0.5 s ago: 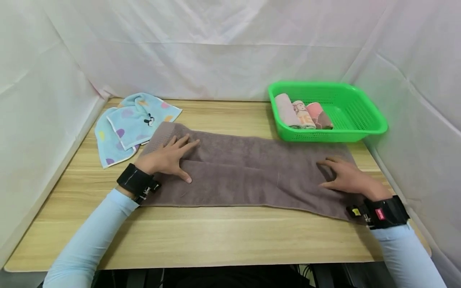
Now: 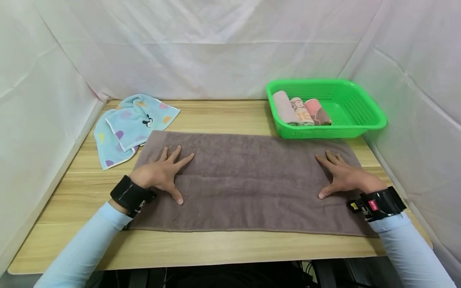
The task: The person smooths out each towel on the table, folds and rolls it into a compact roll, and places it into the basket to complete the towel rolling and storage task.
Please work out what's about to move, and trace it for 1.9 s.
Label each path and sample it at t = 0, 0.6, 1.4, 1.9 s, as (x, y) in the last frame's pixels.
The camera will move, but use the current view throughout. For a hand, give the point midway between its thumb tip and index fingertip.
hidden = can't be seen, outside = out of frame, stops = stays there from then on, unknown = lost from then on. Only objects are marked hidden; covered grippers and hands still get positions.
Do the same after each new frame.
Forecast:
left hand: (187, 178) (186, 165) (168, 145) (160, 131)
right hand: (320, 176) (328, 156) (334, 158) (356, 133)

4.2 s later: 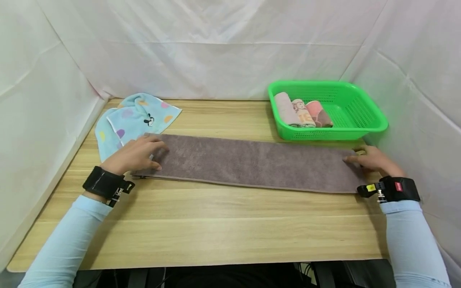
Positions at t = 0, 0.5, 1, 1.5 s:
gray-brown towel: (251, 162) (253, 164) (286, 162) (312, 163)
left hand: (162, 160) (164, 160) (191, 158) (216, 162)
right hand: (353, 151) (360, 151) (400, 118) (387, 83)

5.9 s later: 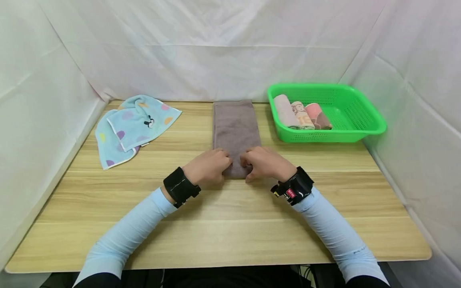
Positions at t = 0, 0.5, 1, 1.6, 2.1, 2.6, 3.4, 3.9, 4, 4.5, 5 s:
left hand: (222, 172) (221, 168) (226, 154) (228, 160) (225, 153) (226, 163) (224, 150) (227, 153) (227, 158) (221, 157) (226, 152)
right hand: (246, 176) (250, 172) (246, 157) (247, 155) (250, 161) (243, 156) (240, 158) (241, 155) stops

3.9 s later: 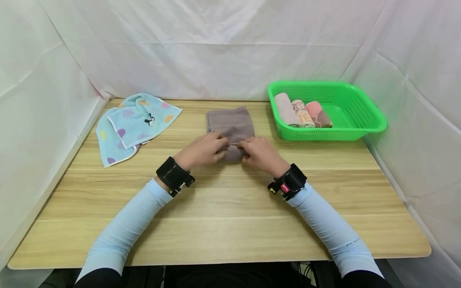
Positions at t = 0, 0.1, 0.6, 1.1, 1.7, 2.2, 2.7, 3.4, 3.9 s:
gray-brown towel: (232, 134) (232, 136) (234, 138) (231, 140) (235, 147) (233, 146) (232, 148) (236, 150) (232, 151)

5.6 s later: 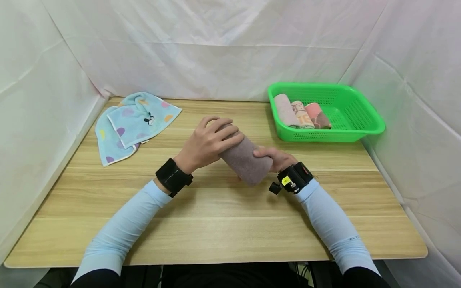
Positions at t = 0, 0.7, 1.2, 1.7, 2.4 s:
gray-brown towel: (246, 158) (335, 92) (333, 109) stops
right hand: (246, 152) (332, 98) (344, 107) unknown

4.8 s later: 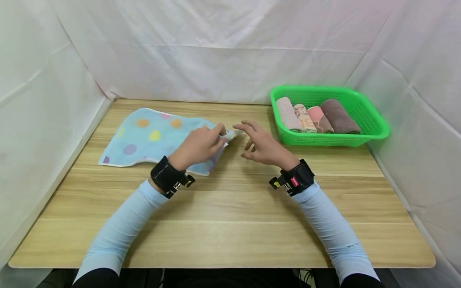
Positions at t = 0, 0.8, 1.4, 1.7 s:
light blue polka-dot towel: (161, 138) (213, 162) (219, 169) (223, 175)
left hand: (225, 138) (208, 152) (212, 162) (200, 142)
right hand: (239, 141) (272, 159) (265, 147) (269, 149)

